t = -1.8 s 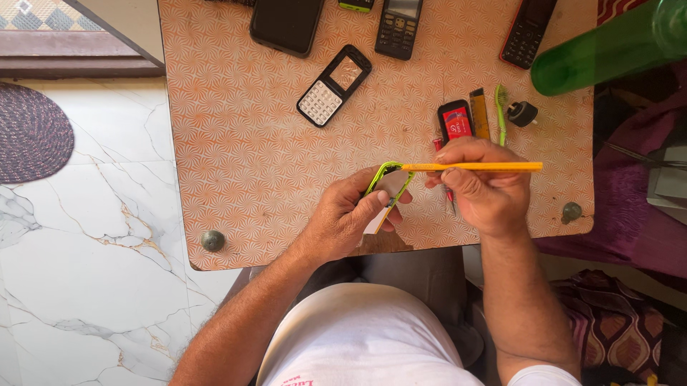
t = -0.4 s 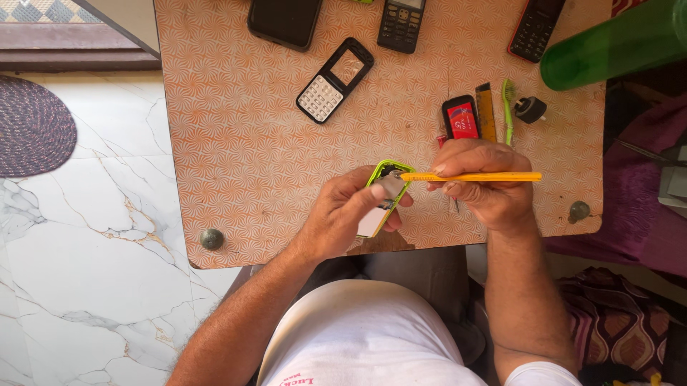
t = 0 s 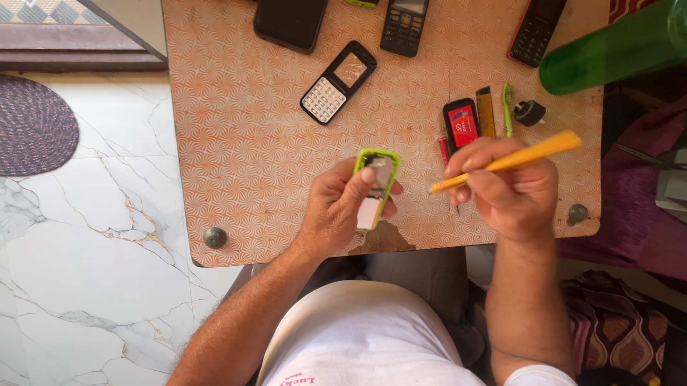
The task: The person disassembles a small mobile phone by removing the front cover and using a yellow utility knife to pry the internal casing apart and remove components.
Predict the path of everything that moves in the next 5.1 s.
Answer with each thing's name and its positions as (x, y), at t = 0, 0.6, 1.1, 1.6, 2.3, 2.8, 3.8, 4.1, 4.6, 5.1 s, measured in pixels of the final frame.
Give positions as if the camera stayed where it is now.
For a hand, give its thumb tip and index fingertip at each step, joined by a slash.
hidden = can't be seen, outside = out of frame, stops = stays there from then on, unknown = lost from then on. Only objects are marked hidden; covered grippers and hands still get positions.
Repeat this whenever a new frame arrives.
yellow utility knife: (507, 162) (365, 149) stops
small piece of silvery grey tape: (380, 174) (372, 165) (364, 173) (370, 173) (373, 169) (366, 167) (374, 171) (375, 169) (378, 173) (381, 178)
left hand: (368, 173)/(388, 171) (370, 174)/(383, 157) (372, 180)/(384, 161) (377, 176)/(389, 168) (376, 172)/(388, 170) (371, 168)/(384, 166) (373, 179)/(387, 168) (367, 192)/(388, 170) (366, 192)/(390, 168) (366, 195)/(393, 167)
right hand: (473, 175)/(471, 160) (395, 174)/(400, 153) (374, 166)/(365, 155) (381, 166)/(375, 159) (384, 162)/(379, 158) (377, 165)/(373, 155) (385, 166)/(383, 164) (382, 167)/(387, 162) (380, 183)/(370, 171) (384, 181)/(381, 176)

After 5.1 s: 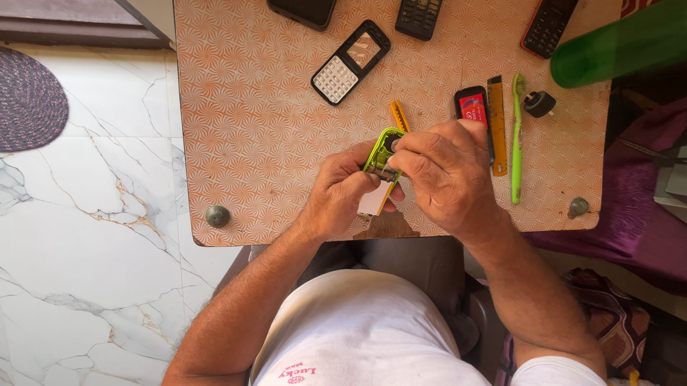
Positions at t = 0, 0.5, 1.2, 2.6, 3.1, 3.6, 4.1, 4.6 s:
lime green opened mobile phone: (381, 172) (384, 174) (386, 175) (385, 179) (378, 175) (379, 174) (361, 165) (362, 167)
small piece of silvery grey tape: (393, 161) (399, 157) (407, 152) (433, 158) (460, 170) (467, 222) (433, 209) (437, 207)
left hand: (373, 180)/(401, 152) (377, 178)/(402, 153) (382, 173)/(403, 157) (378, 178)/(403, 165) (377, 175)/(399, 158) (374, 174)/(395, 157) (355, 167)/(372, 142) (357, 168)/(375, 143)
right hand: (396, 165)/(394, 159) (399, 169)/(389, 154) (413, 165)/(401, 163) (442, 153)/(441, 151) (466, 165)/(473, 149) (475, 223)/(483, 206) (439, 210)/(448, 200) (444, 196)/(467, 189)

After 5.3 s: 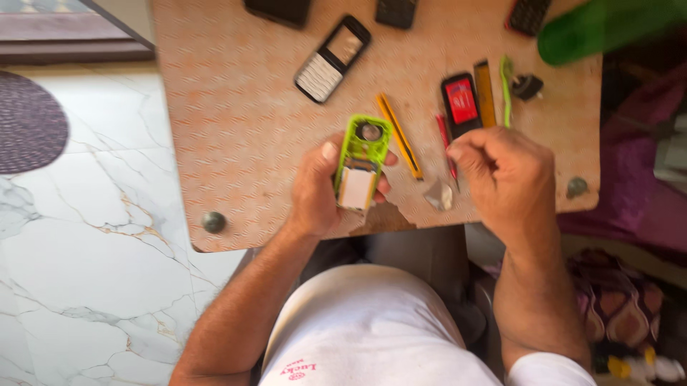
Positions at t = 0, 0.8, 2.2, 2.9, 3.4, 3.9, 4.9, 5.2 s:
lime green opened mobile phone: (362, 163) (376, 172) (383, 173) (381, 173) (377, 171) stops
yellow utility knife: (399, 136) (399, 136) (399, 136) (399, 136) (403, 133) (465, 126) (449, 178) (443, 177)
left hand: (328, 144)/(376, 138) (349, 161)/(396, 154) (366, 169)/(401, 159) (360, 164)/(399, 156) (356, 159)/(398, 153) (355, 158)/(395, 150) (358, 149)/(393, 141) (359, 150)/(394, 142)
right hand: (454, 145)/(462, 144) (413, 144)/(408, 137) (421, 142)/(412, 140) (430, 137)/(428, 123) (406, 157)/(413, 114) (443, 139)/(454, 135) (439, 175)/(441, 162) (431, 173)/(435, 162)

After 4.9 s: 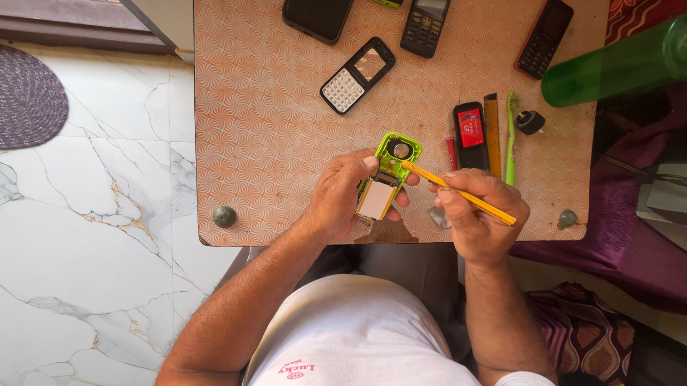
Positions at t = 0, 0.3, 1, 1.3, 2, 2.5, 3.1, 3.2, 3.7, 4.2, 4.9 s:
lime green opened mobile phone: (388, 177) (388, 178) (392, 177) (393, 177) (393, 177) (392, 177) (385, 178) (384, 177) (385, 177) (390, 179) (386, 150)
yellow utility knife: (457, 192) (452, 191) (454, 193) (459, 186) (462, 183) (461, 189) (473, 203) (473, 202) (455, 200) (450, 200) (457, 199)
left hand: (372, 159)/(404, 155) (373, 160)/(405, 156) (379, 163)/(407, 153) (380, 163)/(407, 152) (380, 163)/(407, 152) (378, 162)/(406, 155) (372, 159)/(400, 152) (372, 158)/(398, 152) (375, 160)/(397, 153) (379, 160)/(399, 158) (366, 157)/(388, 127)
right hand: (447, 189)/(450, 177) (440, 187)/(444, 177) (438, 188)/(447, 179) (445, 184)/(448, 173) (449, 182)/(449, 172) (444, 187)/(450, 178) (461, 196)/(464, 189) (460, 196)/(463, 189) (440, 191)/(446, 181) (435, 191)/(442, 181) (392, 210)/(429, 191)

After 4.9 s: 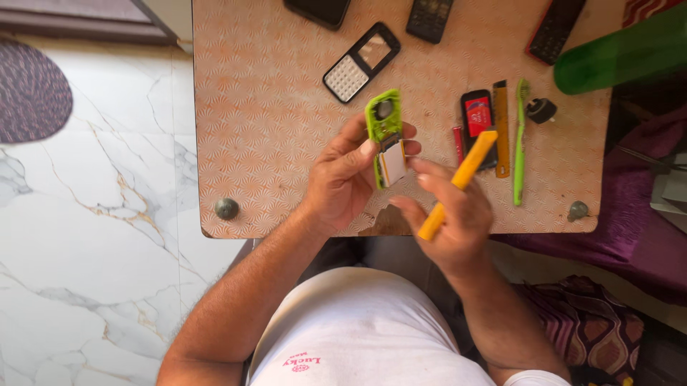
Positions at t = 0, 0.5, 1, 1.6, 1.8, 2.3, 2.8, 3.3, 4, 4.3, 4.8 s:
lime green opened mobile phone: (386, 139) (383, 139) (388, 142) (392, 149) (391, 151) (375, 158) (360, 163) (350, 164) (354, 165) stops
yellow utility knife: (457, 186) (446, 176) (451, 173) (467, 179) (469, 181) (479, 198) (465, 185) (449, 171) (420, 177) (415, 175) (412, 177)
left hand: (366, 145)/(388, 116) (366, 142)/(387, 130) (366, 151)/(397, 130) (372, 164)/(396, 139) (372, 165)/(396, 147) (353, 141)/(383, 127) (340, 136)/(379, 142) (336, 137)/(372, 142) (342, 144)/(374, 142) stops
right hand: (392, 200)/(429, 179) (380, 188)/(419, 169) (384, 189)/(424, 165) (399, 187)/(440, 172) (399, 187)/(441, 174) (427, 192)/(453, 183) (460, 178)/(456, 167) (445, 167)/(444, 159) (420, 176)/(422, 166) (415, 173)/(416, 163) (412, 177)/(412, 168)

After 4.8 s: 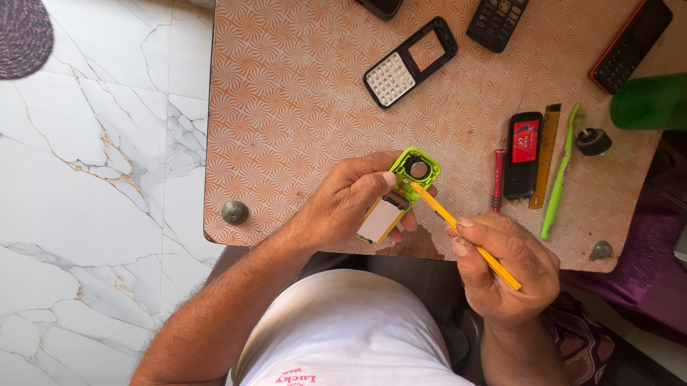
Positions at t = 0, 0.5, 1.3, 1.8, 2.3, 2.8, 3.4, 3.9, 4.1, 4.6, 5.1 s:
yellow utility knife: (466, 235) (474, 229) (466, 237) (466, 238) (470, 242) (466, 239) (473, 241) (470, 238) (470, 236) (465, 240) (477, 244)
right hand: (464, 233)/(468, 225) (472, 229)/(475, 216) (463, 235)/(468, 223) (461, 235)/(470, 224) (468, 238)/(478, 229) (462, 235)/(471, 228) (469, 237)/(476, 230) (466, 233)/(474, 226) (468, 232)/(475, 224) (461, 235)/(468, 226) (468, 242)/(482, 230)

